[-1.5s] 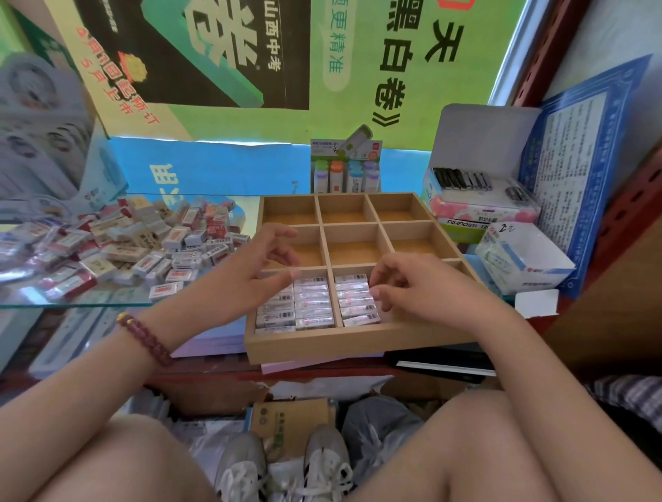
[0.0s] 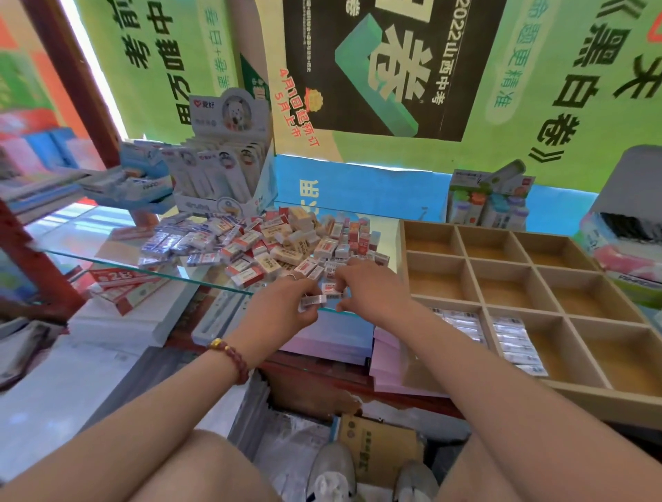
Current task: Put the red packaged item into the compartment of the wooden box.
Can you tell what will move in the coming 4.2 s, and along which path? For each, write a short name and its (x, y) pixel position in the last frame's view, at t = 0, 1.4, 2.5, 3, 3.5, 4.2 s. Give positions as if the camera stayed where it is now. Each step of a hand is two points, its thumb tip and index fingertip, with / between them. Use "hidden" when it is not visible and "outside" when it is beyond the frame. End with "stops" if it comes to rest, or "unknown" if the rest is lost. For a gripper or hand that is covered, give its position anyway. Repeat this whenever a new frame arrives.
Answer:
white eraser with red label: (313, 300) (560, 273) (553, 335) (551, 336) stops
white eraser with red label: (332, 288) (558, 263) (548, 327) (545, 327) stops
left hand: (315, 303)/(320, 294) (557, 285)/(539, 263) (512, 319)/(527, 321) (505, 317)/(515, 320) (399, 295)/(407, 296) (314, 280)/(320, 266)
right hand: (331, 302)/(338, 286) (544, 280)/(545, 254) (536, 334)/(527, 307) (555, 338)/(541, 296) (455, 312)/(451, 301) (371, 266)/(359, 251)

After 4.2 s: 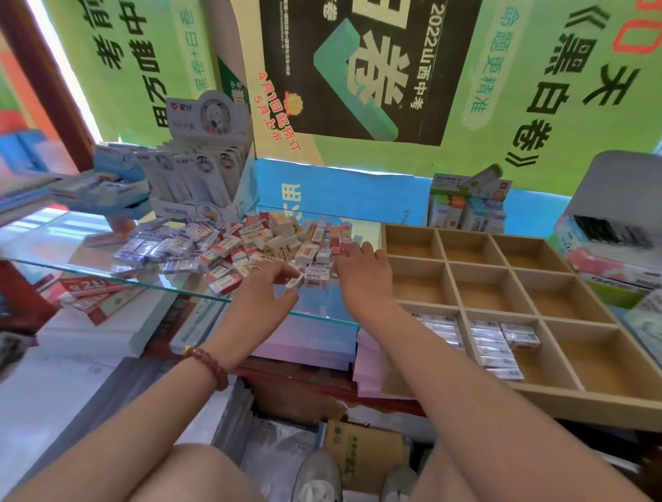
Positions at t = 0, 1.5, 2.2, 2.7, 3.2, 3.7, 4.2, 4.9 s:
white eraser with red label: (294, 282) (345, 289) (521, 287) (534, 348) (533, 355) (533, 357) stops
white eraser with red label: (339, 263) (352, 267) (527, 270) (533, 340) (530, 347) stops
white eraser with red label: hidden hidden hidden hidden hidden hidden (295, 280) (289, 293)
left hand: (293, 287)/(299, 273) (334, 266)/(344, 250) (530, 269)/(521, 256) (492, 263)/(485, 257) (473, 269)/(473, 262) (371, 281)/(382, 277) (305, 304)/(296, 275) (292, 292)/(286, 278)
right hand: (351, 271)/(340, 257) (345, 288)/(352, 287) (518, 285)/(517, 272) (532, 358)/(518, 326) (527, 362)/(516, 324) (463, 313)/(450, 316) (346, 295)/(333, 275) (333, 284)/(322, 266)

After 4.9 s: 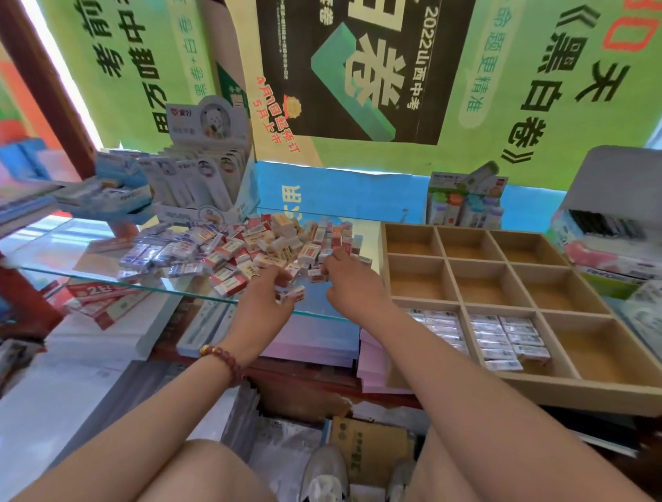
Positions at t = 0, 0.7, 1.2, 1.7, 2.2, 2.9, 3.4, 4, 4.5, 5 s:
white eraser with red label: (294, 293) (292, 292) (346, 264) (477, 285) (513, 297) (542, 360) (544, 359) (545, 369) (545, 368) (527, 363)
white eraser with red label: (318, 272) (326, 283) (389, 253) (502, 291) (523, 292) (541, 352) (544, 351) (539, 358) (526, 353) (526, 353)
left hand: (296, 291)/(291, 278) (293, 291)/(292, 280) (349, 266)/(353, 249) (476, 268)/(499, 272) (518, 275)/(515, 273) (496, 288)/(490, 278) (491, 302)/(498, 304) (485, 303)/(499, 310) (487, 313)/(497, 317) (451, 386)/(498, 332)
right hand: (336, 283)/(325, 265) (335, 281)/(333, 266) (392, 242)/(382, 231) (492, 282)/(502, 256) (515, 294)/(514, 271) (539, 364)/(520, 333) (542, 365)/(523, 335) (545, 358)/(543, 354) (530, 357)/(540, 353) (629, 347)/(606, 336)

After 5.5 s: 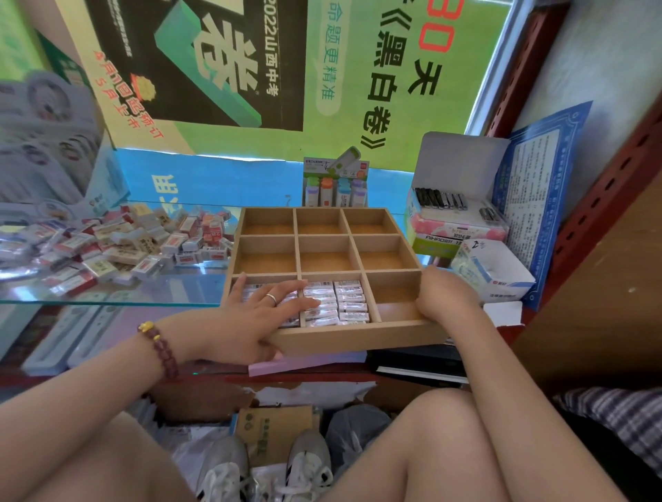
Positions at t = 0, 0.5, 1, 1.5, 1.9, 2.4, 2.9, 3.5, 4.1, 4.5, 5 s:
pair of white wrapped erasers: hidden hidden (191, 232) (178, 223) (209, 238) (259, 254) (358, 261) (385, 289) (382, 287) stops
left hand: (286, 349)/(321, 298) (205, 256)/(219, 246) (214, 256)/(207, 248) (175, 228)/(176, 243) (207, 239)/(216, 229) (246, 238)/(263, 247) (362, 270)/(360, 216) (358, 258)/(376, 242) (216, 252)/(228, 244) (165, 278)/(174, 247) (148, 248)/(137, 248)
right hand: (431, 295)/(429, 278) (280, 255)/(271, 241) (240, 258)/(226, 257) (245, 254)/(230, 256) (224, 227)/(217, 191) (265, 246)/(256, 237) (350, 270)/(345, 243) (378, 297)/(381, 281) (310, 259)/(304, 254) (202, 264)/(200, 268) (218, 241)/(217, 229)

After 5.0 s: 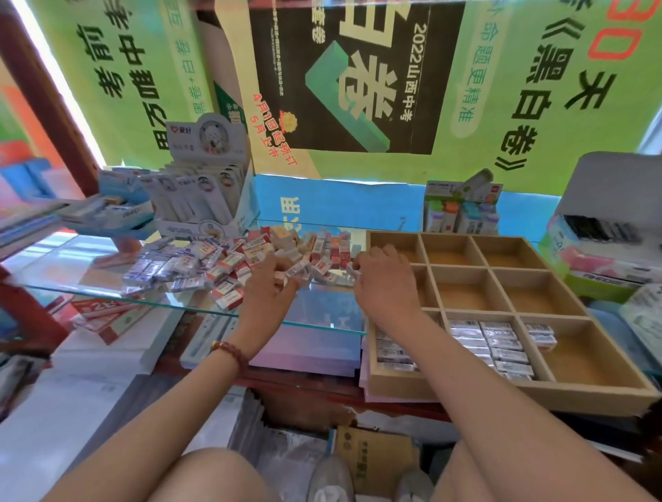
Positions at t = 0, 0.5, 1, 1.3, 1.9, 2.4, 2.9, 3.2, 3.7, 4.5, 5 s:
white eraser with red label: (281, 277) (285, 268) (322, 250) (382, 252) (531, 279) (541, 288) (555, 358) stops
white eraser with red label: (353, 272) (354, 257) (356, 239) (396, 251) (537, 270) (547, 284) (551, 351) stops
pair of white wrapped erasers: hidden hidden hidden hidden hidden hidden hidden hidden hidden (325, 276) (333, 257)
left hand: (298, 273)/(289, 272) (287, 272)/(284, 264) (319, 258)/(320, 246) (384, 258)/(392, 230) (531, 260)/(540, 251) (556, 289)/(559, 277) (531, 302)/(536, 289) (512, 304)/(523, 294) (334, 289)/(345, 283) (316, 287)/(321, 279) (333, 262)/(327, 257)
right hand: (359, 270)/(355, 256) (354, 279)/(352, 268) (352, 246)/(364, 238) (396, 261)/(397, 245) (522, 290)/(531, 275) (535, 300)/(543, 283) (556, 363)/(548, 341) (550, 367)/(554, 339) (406, 308)/(397, 310) (360, 269)/(358, 273) (371, 262)/(373, 268)

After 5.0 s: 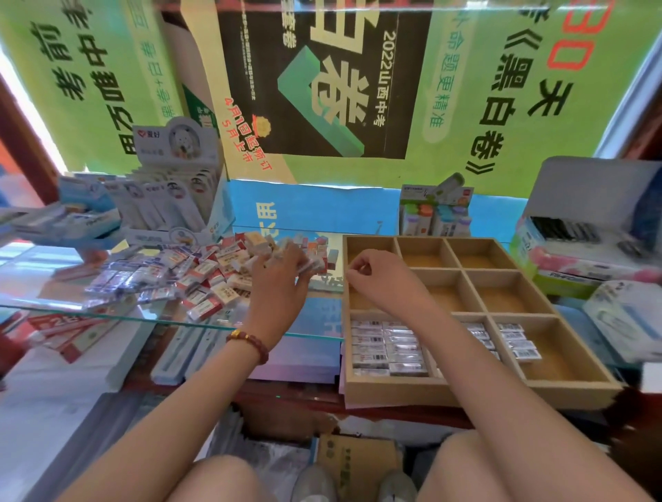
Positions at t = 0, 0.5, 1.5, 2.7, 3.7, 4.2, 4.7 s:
pair of white wrapped erasers: (308, 263) (367, 259) (457, 262) (519, 290) (541, 372) (544, 373) hidden
left hand: (309, 268)/(302, 263) (383, 264)/(367, 249) (439, 258)/(442, 261) (511, 317)/(468, 257) (508, 350)/(527, 349) (525, 367)/(535, 371) (332, 300)/(343, 295)
right hand: (346, 267)/(348, 273) (374, 238)/(374, 267) (461, 259)/(445, 242) (505, 302)/(504, 274) (574, 334)/(547, 331) (554, 354)/(546, 365) (407, 324)/(400, 336)

